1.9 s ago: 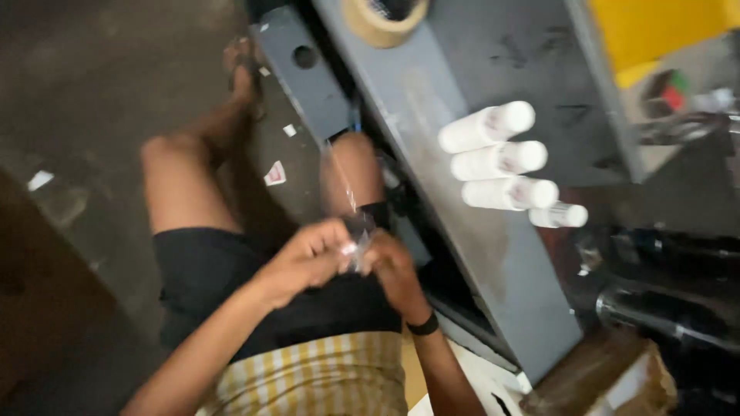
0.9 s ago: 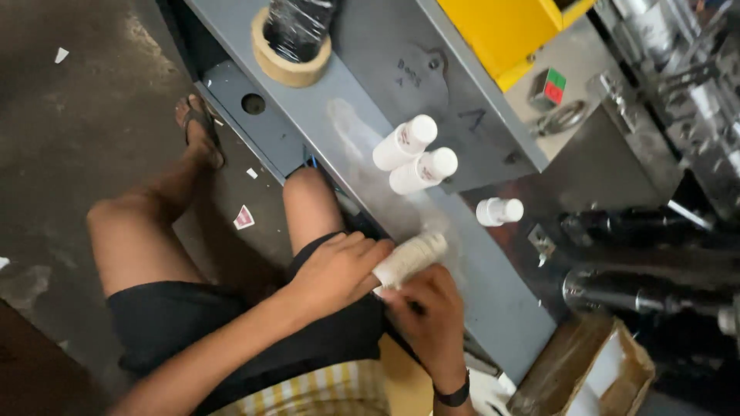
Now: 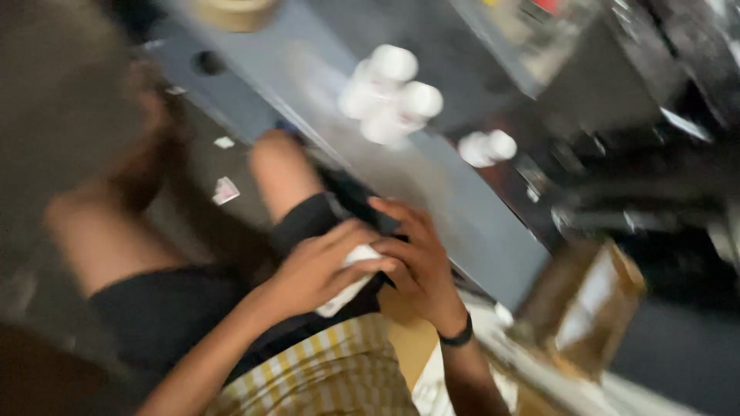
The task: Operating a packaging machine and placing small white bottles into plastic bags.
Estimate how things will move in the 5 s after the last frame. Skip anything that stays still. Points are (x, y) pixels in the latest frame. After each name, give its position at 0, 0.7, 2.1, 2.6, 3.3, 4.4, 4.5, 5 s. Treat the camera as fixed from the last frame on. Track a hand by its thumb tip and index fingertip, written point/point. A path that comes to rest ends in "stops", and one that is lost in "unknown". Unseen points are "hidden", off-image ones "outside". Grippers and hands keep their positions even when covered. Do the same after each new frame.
stack of white paper cups: (401, 113) (401, 113) (401, 113) (401, 113) (401, 113) (411, 118) (425, 141) (394, 158)
clear plastic bag: hidden hidden (338, 216) (306, 244) (305, 231) (446, 85) (445, 139) (402, 154)
clear plastic bag: hidden hidden hidden hidden hidden hidden (401, 225) (394, 240)
left hand: (373, 268)/(376, 238) (389, 345)/(397, 326) (328, 249)/(336, 237) (323, 242)/(305, 245) (280, 260)/(277, 260) (381, 175)/(384, 169) (364, 185)/(379, 171) (367, 202)/(375, 172)
right hand: (383, 256)/(374, 243) (570, 351)/(573, 349) (351, 237)/(359, 223) (301, 261)/(318, 229) (338, 260)/(346, 243) (427, 151)/(428, 139) (415, 173)/(416, 157) (399, 190)/(406, 174)

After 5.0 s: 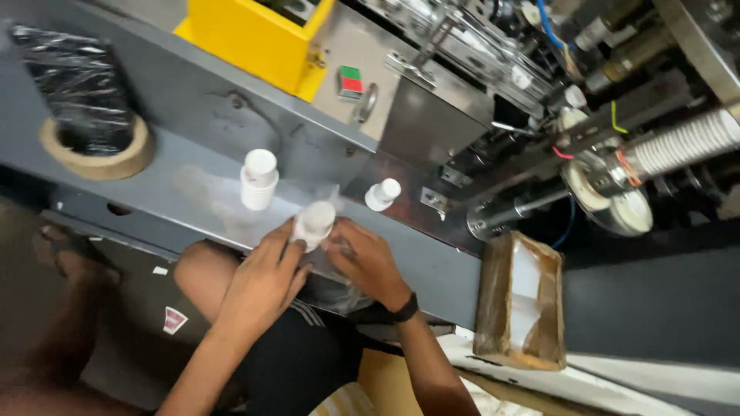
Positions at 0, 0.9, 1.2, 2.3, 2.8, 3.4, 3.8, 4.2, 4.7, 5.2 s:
stack of white paper cups: (312, 225) (309, 326) (309, 349) hidden hidden hidden hidden hidden hidden hidden
stack of white paper cups: (259, 179) (259, 179) (259, 179) (332, 194) (313, 213) stops
short stack of white paper cups: (383, 194) (383, 194) (383, 194) (383, 194) (383, 194) hidden hidden hidden (312, 260) (348, 237)
stack of white paper cups: hidden hidden hidden hidden (377, 289) (376, 248) (343, 261) (308, 252) (218, 289) (218, 289)
clear plastic bag: (317, 220) (311, 309) (309, 342) hidden hidden hidden hidden hidden hidden hidden
clear plastic bag: (341, 296) hidden hidden hidden hidden (404, 301) (366, 304) (360, 297) (350, 295) (398, 289)
left hand: (305, 272)/(299, 245) (296, 317)/(303, 284) (307, 322)/(312, 302) (332, 220)/(303, 174) (340, 267)/(357, 253) (358, 288)/(343, 254) (321, 274)/(335, 269) (312, 288)/(308, 275) (304, 288)/(304, 272) (314, 299)/(319, 285)
right hand: (328, 250)/(328, 235) (328, 285)/(317, 273) (326, 316)/(324, 304) unknown

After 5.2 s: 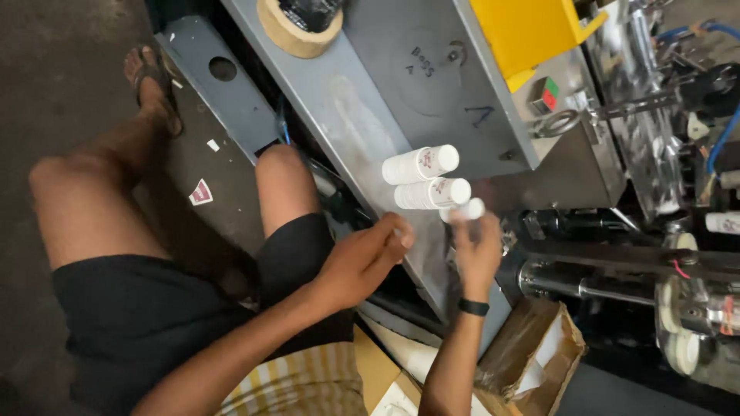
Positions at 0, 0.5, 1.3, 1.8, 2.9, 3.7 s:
stack of white paper cups: (432, 193) (432, 193) (432, 193) (432, 193) (354, 276) hidden
clear plastic bag: (437, 277) (381, 254) (337, 241) (425, 227) (355, 270) hidden
left hand: (403, 245)/(404, 234) (371, 256)/(364, 253) (327, 245)/(323, 241) (388, 252)/(402, 240) (378, 278)/(381, 236) (350, 299)/(353, 292)
right hand: (463, 217)/(483, 211) (367, 263)/(381, 231) (352, 273)/(354, 272) (444, 225)/(448, 215) (398, 252)/(391, 239) (359, 320)/(374, 282)

